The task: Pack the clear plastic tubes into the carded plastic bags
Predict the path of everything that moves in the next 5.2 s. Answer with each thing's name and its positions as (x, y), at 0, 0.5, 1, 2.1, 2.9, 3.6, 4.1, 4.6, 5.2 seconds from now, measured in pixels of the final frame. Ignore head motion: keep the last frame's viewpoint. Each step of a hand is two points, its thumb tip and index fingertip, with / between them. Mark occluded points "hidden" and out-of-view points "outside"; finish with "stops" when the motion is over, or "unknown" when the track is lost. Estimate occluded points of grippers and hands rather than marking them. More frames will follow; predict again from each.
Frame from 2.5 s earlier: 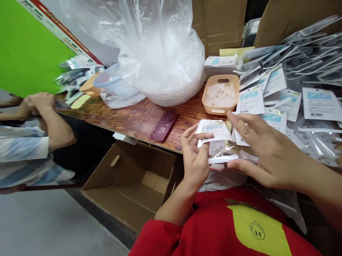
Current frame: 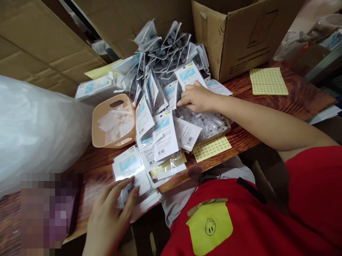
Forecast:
carded clear plastic bag: (131, 169) (131, 169) (131, 169) (134, 173) (130, 177) (132, 181) (95, 209) (151, 122) (191, 85)
bunch of clear plastic tubes: hidden hidden (190, 104) (111, 117) (50, 225) (113, 212) outside hidden hidden
left hand: (137, 189)/(133, 181) (136, 192)/(133, 181) (135, 197)/(132, 181) (109, 205)/(120, 185) (95, 207)/(87, 193) (97, 216)/(64, 212) outside unknown
right hand: (181, 106)/(178, 108) (192, 110)/(183, 114) (190, 107)/(184, 106) (115, 116)/(118, 116) (50, 220)/(37, 223) (107, 235)/(85, 188) outside/(67, 237) (156, 152)/(146, 156) (195, 107)/(192, 94)

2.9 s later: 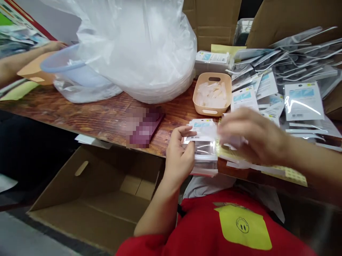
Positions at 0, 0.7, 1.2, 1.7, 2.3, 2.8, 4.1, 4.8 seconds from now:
carded clear plastic bag: (202, 139) (210, 145) (211, 148) (293, 115) (307, 102) stops
bunch of clear plastic tubes: (227, 139) (213, 156) (227, 177) hidden hidden hidden hidden hidden
bunch of clear plastic tubes: hidden hidden hidden hidden hidden (304, 149) (205, 97) (212, 162)
left hand: (191, 142)/(191, 129) (203, 151)/(190, 133) (212, 172)/(206, 158) (256, 188)/(297, 187) (206, 153)/(207, 144) (201, 156)/(206, 140) (197, 149)/(201, 138) (191, 148)/(190, 130)
right hand: (228, 136)/(219, 132) (235, 172)/(236, 130) (224, 191)/(221, 153) (338, 146)/(324, 143) (311, 124)/(314, 112) (307, 148)/(300, 145) (212, 99)/(203, 97) (242, 197)/(221, 182)

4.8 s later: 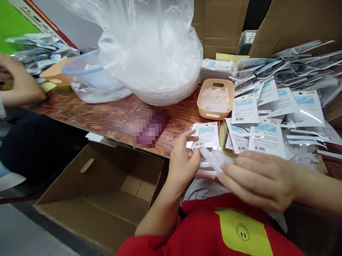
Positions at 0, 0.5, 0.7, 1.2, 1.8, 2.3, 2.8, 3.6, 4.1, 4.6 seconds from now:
carded clear plastic bag: (206, 139) (210, 148) (210, 148) (239, 141) (300, 96) (292, 102) stops
bunch of clear plastic tubes: hidden hidden hidden hidden hidden hidden (310, 149) (299, 144) (235, 80) hidden
left hand: (194, 149)/(194, 132) (205, 154)/(194, 133) (205, 158)/(192, 136) (234, 185)/(244, 167) (216, 150)/(213, 139) (207, 155)/(207, 143) (201, 157)/(207, 144) (205, 159)/(205, 143) (199, 161)/(207, 145) (197, 149)/(207, 140)
right hand: (242, 194)/(222, 180) (221, 182)/(217, 145) (223, 179)/(217, 148) (251, 174)/(251, 176) (312, 105)/(305, 106) (320, 128)/(324, 121) (310, 150)/(306, 144) (298, 146)/(295, 141) (231, 78)/(233, 70) unknown

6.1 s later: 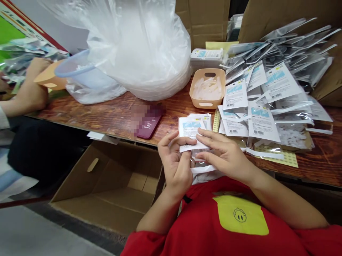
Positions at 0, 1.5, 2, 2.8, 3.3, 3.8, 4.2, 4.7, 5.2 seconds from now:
carded clear plastic bag: (193, 137) (288, 86) (288, 86) (288, 86) hidden hidden hidden hidden hidden
carded clear plastic bag: hidden (208, 129) (208, 129) (208, 129) (208, 129) (208, 129) (208, 129) (208, 129) (197, 127)
carded clear plastic bag: (262, 122) (262, 122) (262, 122) (269, 124) (276, 54) (263, 67) stops
bunch of clear plastic tubes: hidden hidden hidden hidden hidden (312, 126) (248, 57) (198, 85) (205, 130)
left hand: (190, 150)/(178, 135) (199, 146)/(198, 133) (200, 142)/(198, 132) (268, 150)/(281, 142) (277, 58)/(275, 56) (248, 107)/(250, 88) (199, 141)/(199, 132) (189, 144)/(198, 133) (184, 133)/(192, 127)
right hand: (198, 157)/(193, 139) (296, 128)/(292, 131) (283, 129)/(271, 130) (275, 125)/(269, 124) (292, 127)/(279, 124) (307, 128)/(303, 122) (251, 69)/(242, 69) (202, 86)/(197, 86) (207, 129)/(201, 126)

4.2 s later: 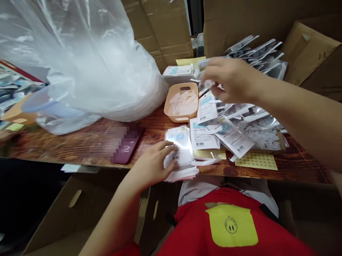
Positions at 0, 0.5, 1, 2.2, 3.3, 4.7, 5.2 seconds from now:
carded clear plastic bag: (179, 146) (179, 146) (172, 146) (190, 164) (243, 131) (271, 92) (271, 92)
bunch of clear plastic tubes: (204, 75) (175, 100) (164, 157) (189, 172) hidden hidden hidden
left hand: (176, 160)/(178, 149) (168, 164)/(177, 149) (158, 154)/(167, 147) (177, 161)/(150, 147) (244, 173)/(266, 151) (186, 147)/(182, 142) (178, 162)/(179, 142)
right hand: (209, 86)/(203, 85) (179, 100)/(175, 100) (166, 156)/(159, 154) (202, 195)/(195, 125) (263, 165)/(257, 162) (285, 146)/(278, 136) (298, 134)/(299, 130)

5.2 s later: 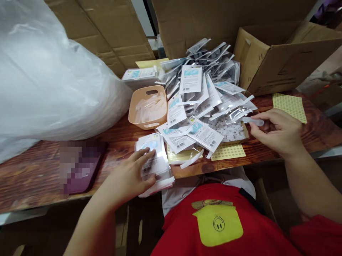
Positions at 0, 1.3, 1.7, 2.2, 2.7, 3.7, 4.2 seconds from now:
carded clear plastic bag: (153, 156) (153, 156) (153, 156) (149, 154) (143, 154) (178, 154) (198, 114)
bunch of clear plastic tubes: (253, 122) (144, 110) (138, 112) (138, 114) (107, 171) (177, 168) (212, 141)
left hand: (152, 173)/(152, 152) (141, 175)/(148, 157) (142, 175)/(150, 158) (139, 173)/(146, 156) (132, 168)/(132, 152) (153, 166)/(163, 157) (204, 156)/(218, 125)
right hand: (252, 124)/(252, 121) (144, 108)/(141, 108) (144, 111)/(141, 113) (142, 116)/(140, 114) (123, 173)/(121, 172) (192, 184)/(162, 120) (209, 133)/(200, 117)

